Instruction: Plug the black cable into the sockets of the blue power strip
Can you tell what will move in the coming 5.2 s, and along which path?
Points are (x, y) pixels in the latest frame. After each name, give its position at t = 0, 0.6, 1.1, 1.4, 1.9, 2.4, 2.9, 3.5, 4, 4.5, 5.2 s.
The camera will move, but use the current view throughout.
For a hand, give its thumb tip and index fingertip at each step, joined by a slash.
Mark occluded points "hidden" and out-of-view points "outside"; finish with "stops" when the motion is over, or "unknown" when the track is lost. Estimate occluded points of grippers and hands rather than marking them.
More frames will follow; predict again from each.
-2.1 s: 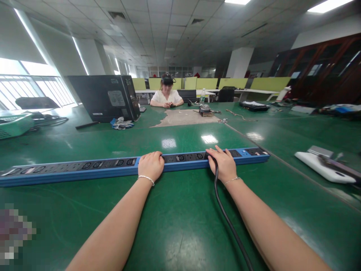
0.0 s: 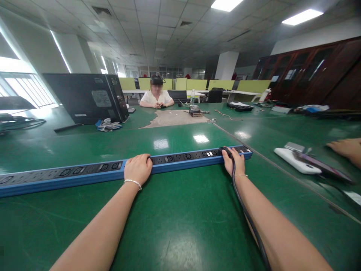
black power cable with plug: (241, 202) (255, 201) (251, 202) (251, 200) (248, 201) (242, 203) (228, 199) (217, 198) (211, 203) (215, 202) (175, 206)
left hand: (149, 159)/(150, 157) (149, 159)/(150, 157) (149, 159)/(150, 158) (149, 159)/(150, 158) (149, 159)/(150, 158) (149, 159)/(150, 158) (149, 159)/(150, 158) (149, 159)/(150, 158) (156, 162)/(152, 156) (160, 167)/(153, 156) (159, 166)/(153, 157)
right hand: (223, 151)/(223, 148) (234, 147)/(234, 146) (232, 151)/(233, 147) (235, 148)/(234, 145) (227, 149)/(226, 144) (224, 152)/(222, 147) (205, 150)/(202, 145) (199, 152)/(196, 148) (197, 157)/(195, 150) (198, 151)/(198, 144) (157, 156)/(156, 151)

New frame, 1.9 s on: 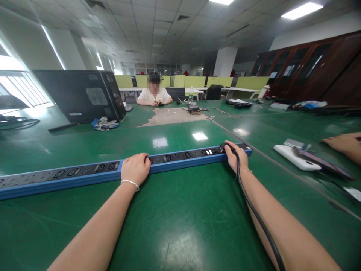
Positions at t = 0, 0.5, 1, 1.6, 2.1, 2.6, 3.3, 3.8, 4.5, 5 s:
black power cable with plug: (248, 199) (242, 201) (228, 198) (217, 197) (211, 202) (215, 202) (174, 207) (161, 211) (157, 203) (152, 197)
left hand: (147, 159)/(148, 157) (147, 159)/(148, 157) (147, 159)/(148, 158) (147, 159)/(148, 157) (154, 162)/(150, 156) (159, 167)/(151, 156) (157, 166)/(151, 157) (154, 163)/(151, 149) (159, 160)/(162, 152) (159, 156)/(159, 149)
right hand: (227, 147)/(226, 142) (224, 150)/(222, 145) (204, 149)/(201, 143) (198, 151)/(195, 147) (197, 156)/(194, 149) (197, 149)/(197, 143) (155, 156)/(154, 150) (156, 161)/(154, 153) (166, 171)/(160, 155) (168, 167)/(161, 156)

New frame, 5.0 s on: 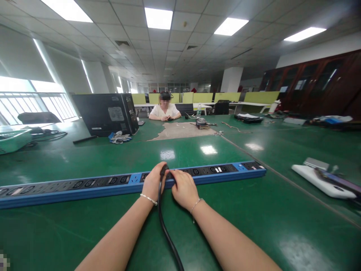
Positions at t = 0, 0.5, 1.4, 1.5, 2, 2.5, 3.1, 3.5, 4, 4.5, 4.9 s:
black power cable with plug: (160, 215) (123, 225) (122, 236) (121, 237) (125, 236) (81, 258) (77, 258) (77, 258) (79, 255) (84, 257) (84, 257)
left hand: (168, 171)/(168, 164) (131, 166)/(132, 160) (138, 179)/(140, 173) (138, 179)/(140, 173) (130, 172)/(130, 166) (93, 178)/(96, 172) (98, 179)/(101, 172) (102, 181)/(106, 175) (104, 183)/(106, 176) (102, 183)/(105, 172) (102, 187)/(106, 172)

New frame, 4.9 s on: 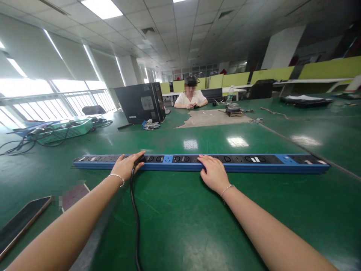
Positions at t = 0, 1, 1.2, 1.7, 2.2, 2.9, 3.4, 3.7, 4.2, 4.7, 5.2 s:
black power cable with plug: (135, 209) (137, 201) (156, 205) (159, 207) (159, 207) (183, 207) (188, 209) (189, 208) (190, 206) (191, 202) (205, 200)
left hand: (143, 163)/(144, 152) (148, 152)/(147, 144) (163, 155)/(164, 147) (167, 160)/(170, 153) (168, 160)/(169, 154) (195, 157)/(196, 150) (198, 158)/(198, 152) (198, 160)/(199, 153) (200, 165)/(199, 152) (192, 165)/(191, 154) (197, 166)/(191, 154)
right hand: (204, 168)/(197, 160) (204, 168)/(197, 159) (204, 168)/(197, 159) (204, 168)/(197, 159) (211, 167)/(204, 156) unknown

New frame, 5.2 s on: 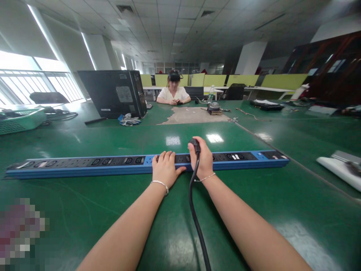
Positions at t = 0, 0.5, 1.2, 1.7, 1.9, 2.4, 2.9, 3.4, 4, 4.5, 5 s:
black power cable with plug: (191, 203) (233, 203) (246, 205) (242, 207) (236, 209) (235, 207) (277, 208) (275, 209) (272, 209) (299, 212) (291, 212)
right hand: (191, 145)/(192, 139) (214, 145)/(208, 146) (223, 148)/(219, 148) (222, 153)/(218, 150) (221, 155)/(217, 151) (219, 154)/(219, 149) (260, 147)/(254, 144) (253, 150)/(249, 148) (249, 153)/(248, 150) (274, 148)/(272, 147) unknown

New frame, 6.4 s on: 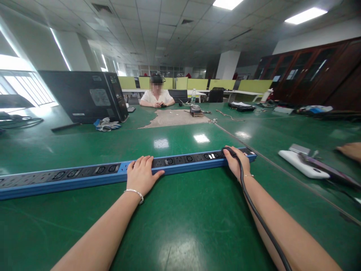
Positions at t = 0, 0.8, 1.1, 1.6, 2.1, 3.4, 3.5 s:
black power cable with plug: (250, 202) (249, 206) (247, 201) (253, 205) (252, 205) (226, 208) (225, 209)
right hand: (225, 150)/(225, 147) (226, 155)/(225, 150) (231, 146)/(230, 151) (225, 150)/(229, 155) (225, 150)/(230, 155) (199, 151)/(202, 153) (198, 151)/(201, 152)

